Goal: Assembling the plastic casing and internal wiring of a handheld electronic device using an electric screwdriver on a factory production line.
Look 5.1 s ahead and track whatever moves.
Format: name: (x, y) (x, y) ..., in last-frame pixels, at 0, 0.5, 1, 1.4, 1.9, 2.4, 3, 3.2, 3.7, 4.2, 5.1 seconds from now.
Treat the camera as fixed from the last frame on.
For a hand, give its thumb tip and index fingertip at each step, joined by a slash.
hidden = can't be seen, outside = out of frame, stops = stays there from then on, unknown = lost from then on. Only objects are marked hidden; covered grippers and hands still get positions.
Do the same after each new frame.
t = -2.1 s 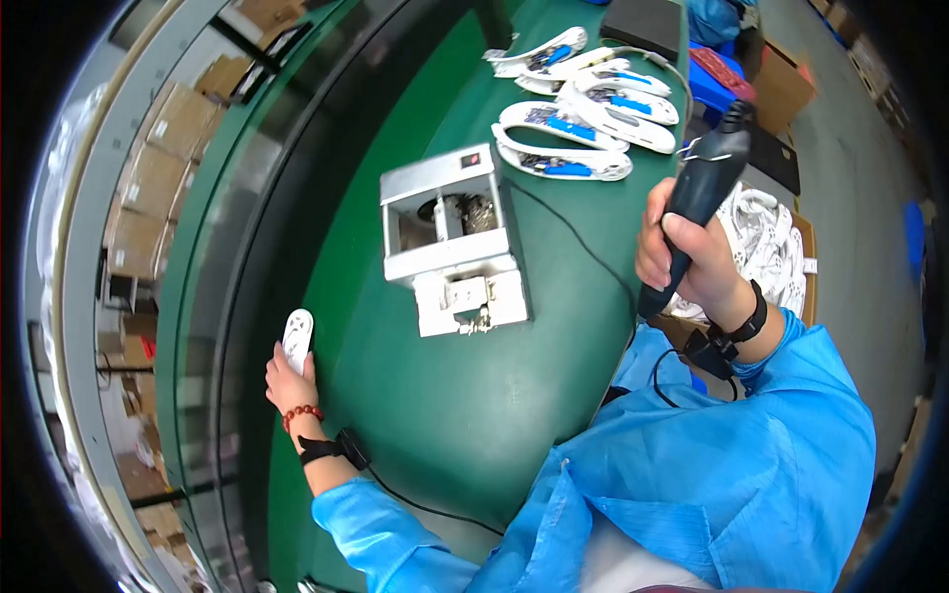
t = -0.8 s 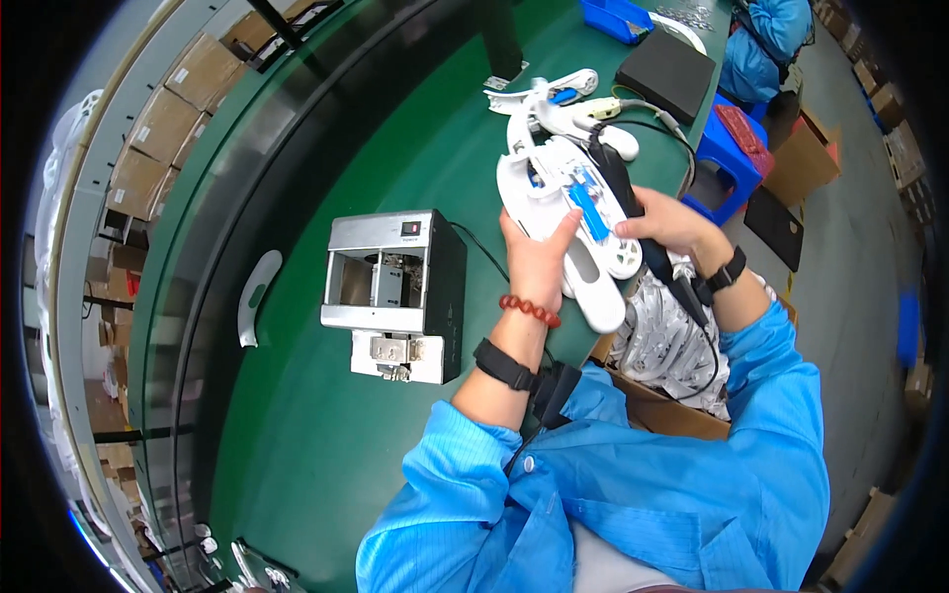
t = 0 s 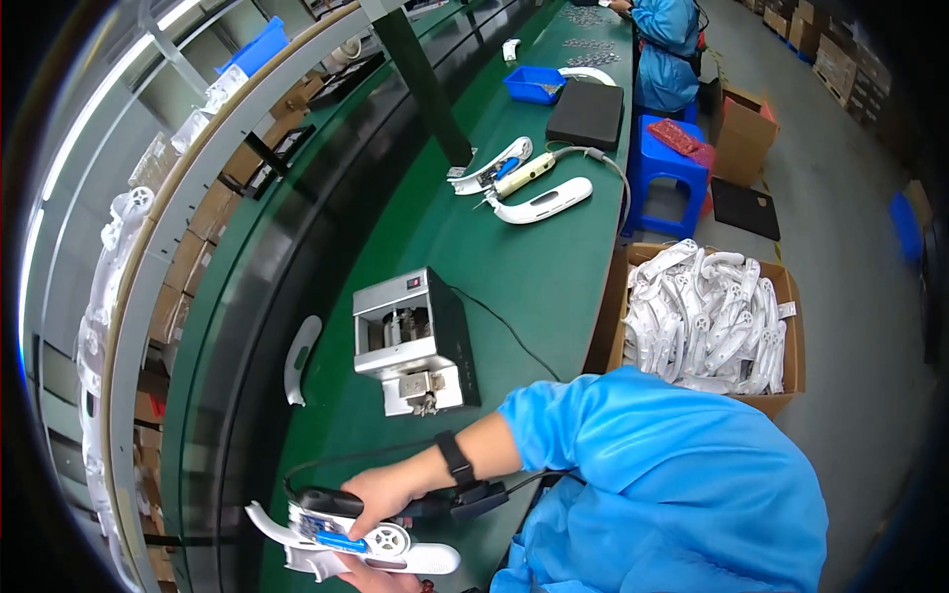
black electric screwdriver: (338, 503) (356, 481) (433, 423) (406, 377) (368, 374) (368, 403) (372, 430) (371, 431) (362, 435) (375, 393) (388, 437)
bunch of white plastic casings: (356, 544) (358, 548) (348, 560) (341, 567) stops
white casing with blue battery: hidden hidden hidden (396, 515) (416, 488) (436, 488) stops
white casing with blue battery: (350, 534) (373, 512) (359, 524) stops
left hand: (330, 550)/(323, 528) (331, 571)/(324, 575) (397, 545)/(383, 523) (424, 515)/(394, 485) (431, 486)/(398, 466) (463, 489)/(422, 470) (467, 489)/(429, 483) (466, 489)/(428, 481) (466, 486)/(426, 478) (467, 490)/(424, 477) (460, 491)/(423, 471)
right hand: (358, 538)/(349, 518) (374, 506)/(367, 478) (427, 468)/(404, 452) (405, 362)/(394, 360) (366, 365)/(352, 365) (360, 386)/(351, 393) (369, 428)/(364, 423) (368, 427)/(363, 423) (361, 445)/(362, 431) (370, 371)/(346, 384) (388, 435)/(377, 425)

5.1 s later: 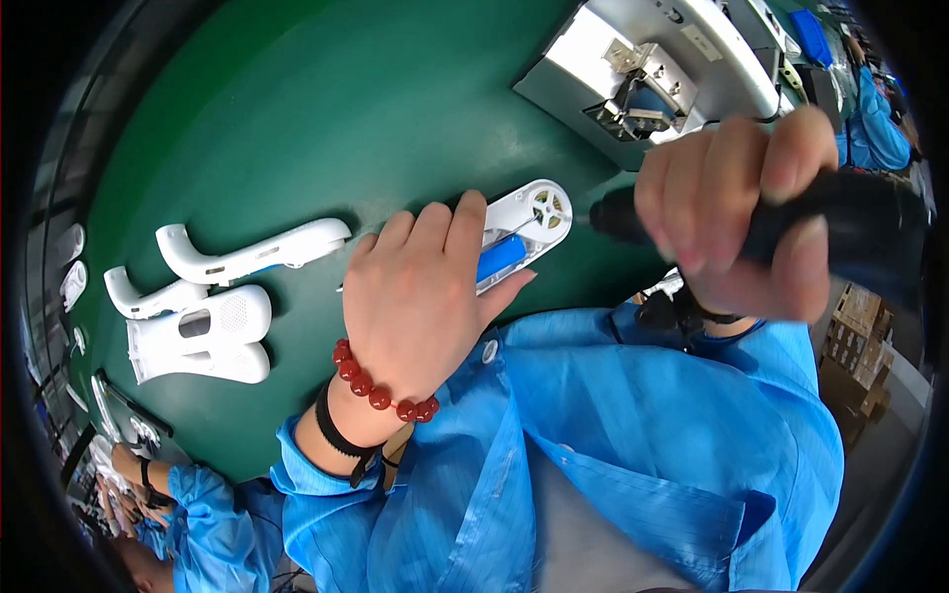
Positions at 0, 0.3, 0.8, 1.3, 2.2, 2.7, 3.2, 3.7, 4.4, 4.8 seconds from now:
black electric screwdriver: (764, 222) (731, 247) (723, 223) (715, 257) (820, 142) (822, 140) (786, 136) (682, 200) (725, 263) (879, 271)
white casing with blue battery: (463, 249) (461, 250) (463, 252) (463, 254) (459, 243) (459, 243) (454, 235) (466, 240) (456, 248) (249, 29)
left hand: (503, 280)/(468, 206) (504, 278)/(468, 211) (503, 283)/(467, 219) (504, 280)/(470, 229) (502, 275)/(470, 192) (501, 274)/(468, 193) (492, 277)/(450, 195) (498, 266)/(454, 211) (495, 276)/(447, 234) (252, 56)/outside
right hand: (826, 271)/(783, 180) (729, 311)/(706, 207) (712, 258)/(673, 173) (692, 299)/(669, 205) (869, 155)/(844, 94) (868, 154)/(835, 86) (785, 126)/(735, 79) (675, 220)/(605, 111) (764, 361)/(738, 221) (901, 262)/(896, 232)

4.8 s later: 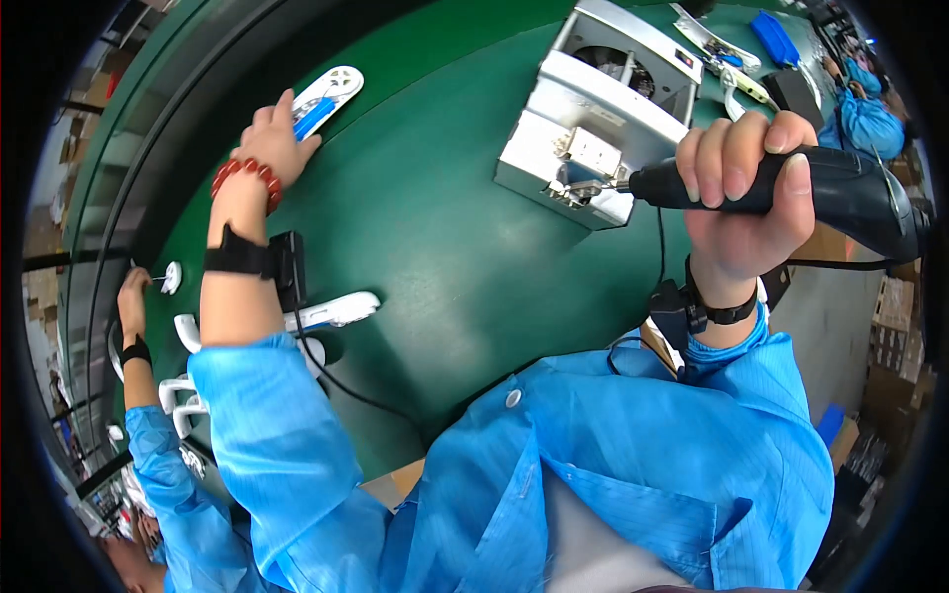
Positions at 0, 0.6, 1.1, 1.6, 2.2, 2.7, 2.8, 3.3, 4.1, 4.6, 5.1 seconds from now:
black electric screwdriver: (778, 184) (730, 136) (583, 131) (476, 197) (478, 178) (586, 118) (572, 121) (507, 193) (477, 289) (513, 296) (600, 195)
white casing with blue battery: (301, 116) (327, 114) (327, 114) (327, 114) (327, 114) (327, 114) (327, 114) hidden hidden hidden hidden
white casing with blue battery: (323, 314) (350, 294) (401, 309) (401, 318) (395, 313) (396, 310) (395, 310) (383, 308) (375, 314) (375, 315) (378, 322)
left hand: (307, 138)/(286, 91) (375, 312)/(372, 269) (435, 336)/(409, 273) (441, 331)/(408, 285) (441, 329)/(405, 285) (440, 336)/(403, 285) (440, 336)/(403, 285) (440, 336)/(397, 284) (441, 338)/(400, 290) (439, 337)/(398, 297) (442, 344)/(398, 298)
right hand: (800, 163)/(776, 140) (711, 115)/(681, 97) (502, 146)/(500, 136) (432, 211)/(432, 199) (398, 231)/(411, 198) (621, 81)/(555, 71) (599, 92)/(537, 81) (536, 165)/(488, 153) (461, 327)/(459, 266) (468, 355)/(464, 293) (645, 174)/(581, 137)

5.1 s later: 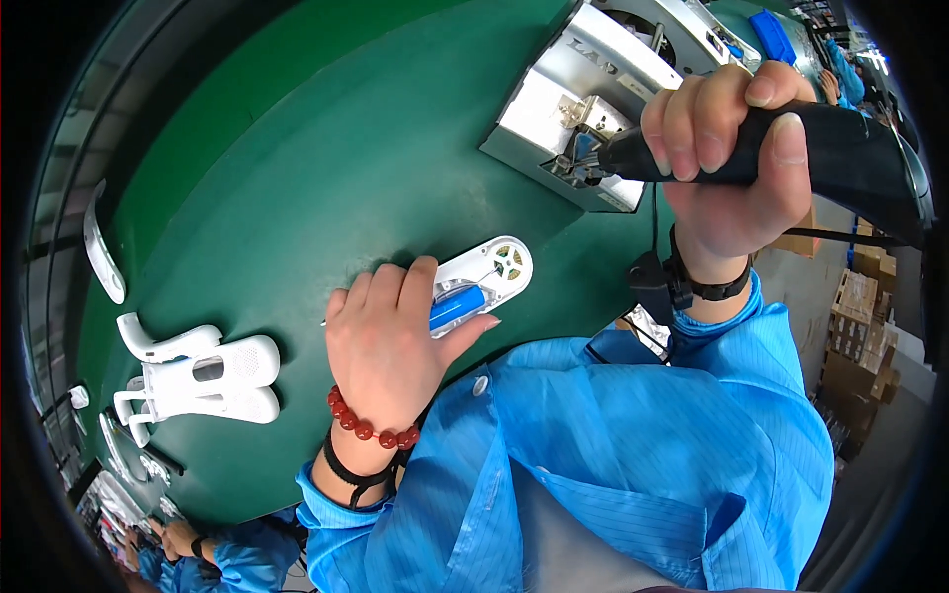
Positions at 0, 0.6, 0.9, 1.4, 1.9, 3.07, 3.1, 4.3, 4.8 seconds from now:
black electric screwdriver: (764, 151) (765, 151) (692, 235) (576, 238) (687, 236) (763, 138) (759, 145) (621, 214) (745, 187)
white casing with blue battery: (434, 295) (426, 319) (380, 349) (344, 344) (374, 322) (305, 42) (305, 42) hidden hidden
white casing with blue battery: (211, 369) (211, 369) (211, 369) (211, 369) (211, 369) (344, 346) (370, 340) (411, 312) (427, 310)
left hand: (478, 326)/(426, 270) (475, 333)/(419, 272) (483, 331)/(421, 276) (480, 322)/(420, 289) (463, 314)/(406, 278) (390, 343)/(373, 305) (439, 338)/(421, 299) (471, 330)/(410, 312) (472, 328)/(438, 286)
right hand: (805, 142)/(756, 92) (777, 133)/(739, 97) (743, 228)/(689, 174) (528, 260)/(496, 191) (763, 253)/(701, 189) (730, 121)/(697, 85) (726, 127)/(693, 92) (495, 273)/(498, 198) (850, 193)/(795, 147)

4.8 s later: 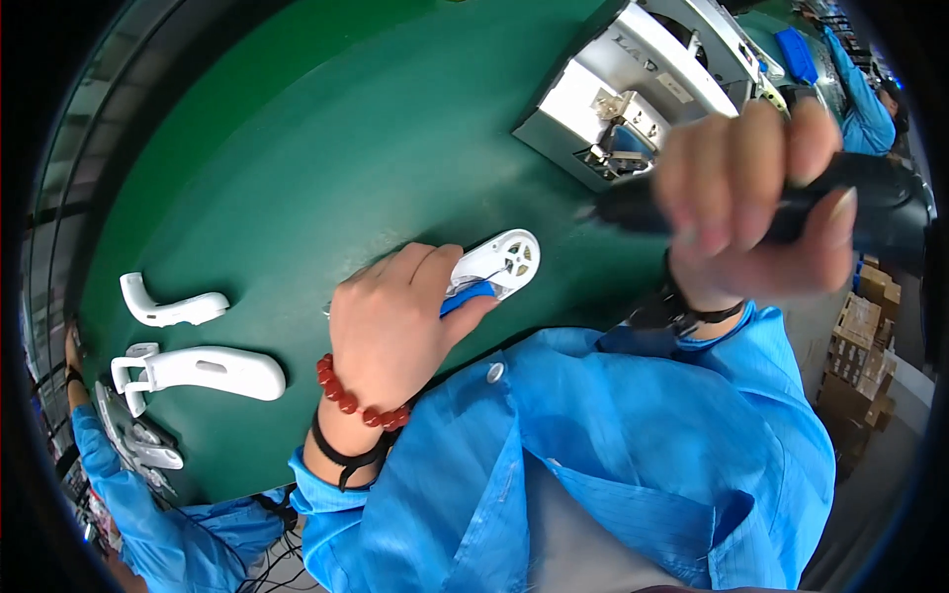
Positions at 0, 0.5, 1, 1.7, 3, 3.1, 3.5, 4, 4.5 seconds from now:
black electric screwdriver: (764, 205) (788, 142) (702, 255) (664, 284) (666, 292) (673, 276) (685, 258) (684, 252) (712, 263)
left hand: (482, 305)/(452, 262) (468, 297)/(444, 242) (474, 286)/(443, 246) stops
right hand: (855, 225)/(813, 178) (811, 127)/(773, 91) (738, 277)/(699, 208) (629, 336)/(615, 257) (640, 339)/(622, 265) (708, 305)/(666, 252) (698, 286)/(659, 222) (738, 260)/(687, 222) (812, 294)/(777, 234)

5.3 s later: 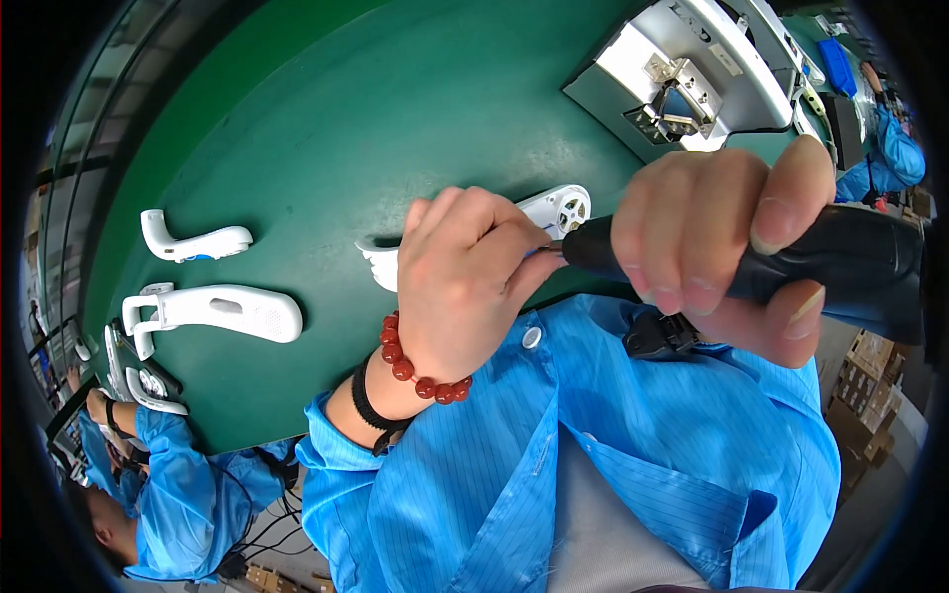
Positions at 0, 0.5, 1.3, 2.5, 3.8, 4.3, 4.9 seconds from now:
black electric screwdriver: (749, 256) (694, 233) (781, 210) (769, 212) (741, 196) (746, 202) (797, 277)
white casing with blue battery: (477, 237) (477, 238) (475, 234) (483, 221) (483, 221) (479, 221) outside
left hand: (546, 266)/(536, 237) (522, 269)/(500, 195) (512, 277)/(498, 189) (496, 256)/(470, 175) (505, 257)/(471, 187) (499, 258)/(472, 187) (338, 4)/outside
right hand: (803, 341)/(783, 226) (714, 305)/(671, 187) (816, 290)/(776, 193) (823, 236)/(779, 163) (753, 216)/(701, 149) (723, 235)/(685, 170) (776, 295)/(759, 232)

